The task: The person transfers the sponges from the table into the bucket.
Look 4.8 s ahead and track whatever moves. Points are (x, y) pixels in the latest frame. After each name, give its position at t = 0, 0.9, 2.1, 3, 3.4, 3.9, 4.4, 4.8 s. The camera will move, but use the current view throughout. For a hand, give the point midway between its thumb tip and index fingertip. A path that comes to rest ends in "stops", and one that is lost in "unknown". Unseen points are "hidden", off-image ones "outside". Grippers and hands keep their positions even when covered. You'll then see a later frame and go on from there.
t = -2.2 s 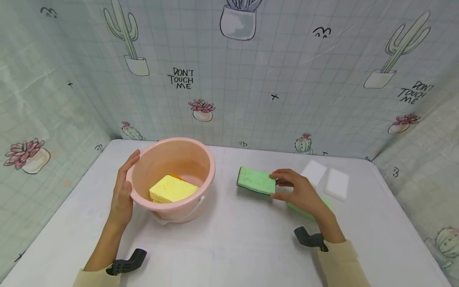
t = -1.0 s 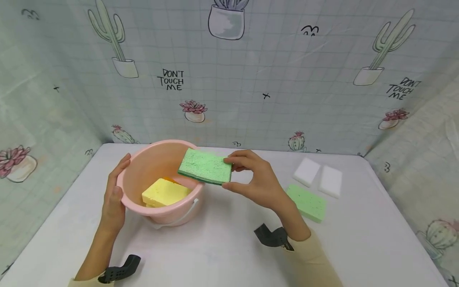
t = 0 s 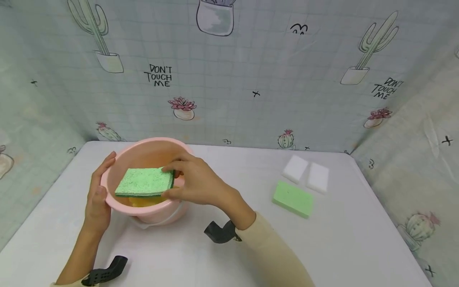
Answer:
green sponge with dark scouring pad: (145, 182) (144, 186) (149, 190) stops
right hand: (160, 184) (156, 186) (155, 175) (215, 175) (250, 181) (288, 190) (307, 195) (311, 196)

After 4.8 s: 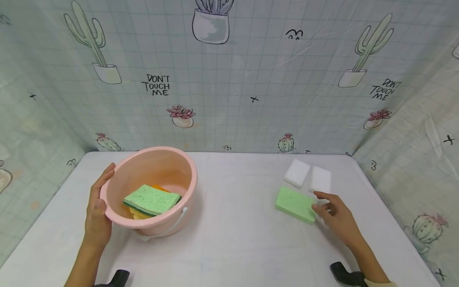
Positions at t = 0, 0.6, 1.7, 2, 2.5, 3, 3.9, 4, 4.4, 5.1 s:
thick light green sponge: (296, 205) (296, 205) (296, 204) (296, 205) (294, 206) (286, 204) (257, 184) (253, 181) (234, 172) (192, 167)
right hand: (314, 200) (309, 208) (310, 210) (310, 211) (310, 210) (303, 208) (275, 187) (272, 185) (255, 177) (214, 170)

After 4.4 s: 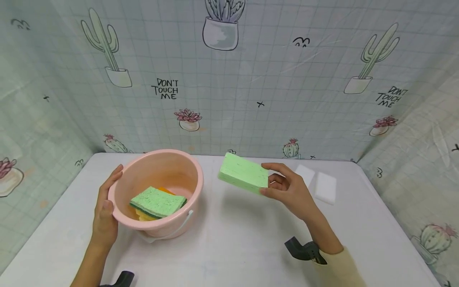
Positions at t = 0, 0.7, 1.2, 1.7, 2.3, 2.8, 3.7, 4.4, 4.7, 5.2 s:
thick light green sponge: (243, 174) (203, 168) (167, 168) (163, 173) (164, 169) (164, 164) (169, 176) (173, 185) stops
right hand: (261, 180) (221, 172) (185, 171) (177, 174) (175, 170) (178, 166) (179, 168) (191, 168) (213, 169) (260, 175)

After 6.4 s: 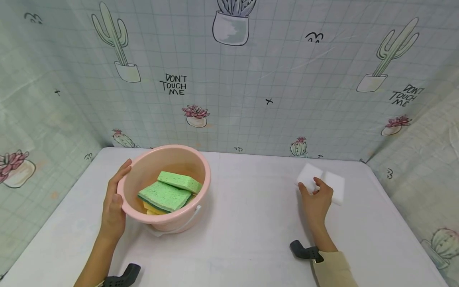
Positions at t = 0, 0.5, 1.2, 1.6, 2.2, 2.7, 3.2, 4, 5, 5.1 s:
white foam sponge: (309, 177) (309, 177) (309, 175) (308, 174) (307, 174) (302, 174) (296, 172) (268, 160) (213, 161) (205, 164)
right hand: (307, 183) (305, 184) (301, 181) (299, 180) (299, 178) (302, 181) (297, 179) (271, 167) (218, 170) (212, 173)

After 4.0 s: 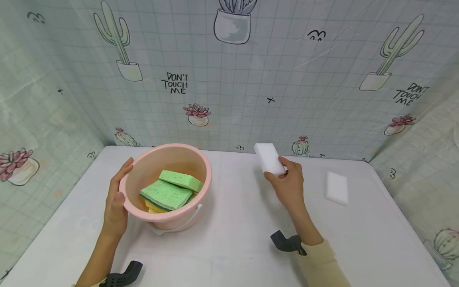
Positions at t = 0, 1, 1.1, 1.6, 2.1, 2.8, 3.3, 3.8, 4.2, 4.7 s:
white foam sponge: (270, 159) (213, 160) (206, 163) (172, 171) (157, 189) (164, 185) stops
right hand: (272, 166) (219, 169) (213, 172) (182, 183) (164, 196) (168, 194) (171, 183) (206, 172) (245, 163) (283, 167)

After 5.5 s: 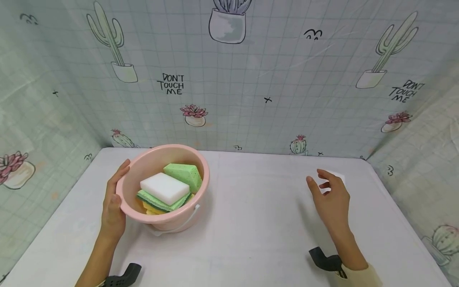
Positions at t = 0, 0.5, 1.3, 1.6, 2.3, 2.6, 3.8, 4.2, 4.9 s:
white foam sponge: (336, 181) (336, 181) (336, 181) (335, 188) (335, 188) (332, 188) (316, 177) (305, 175) (269, 168)
right hand: (313, 176) (326, 180) (338, 191) (338, 193) (339, 195) (339, 195) (323, 183) (310, 181) (276, 173)

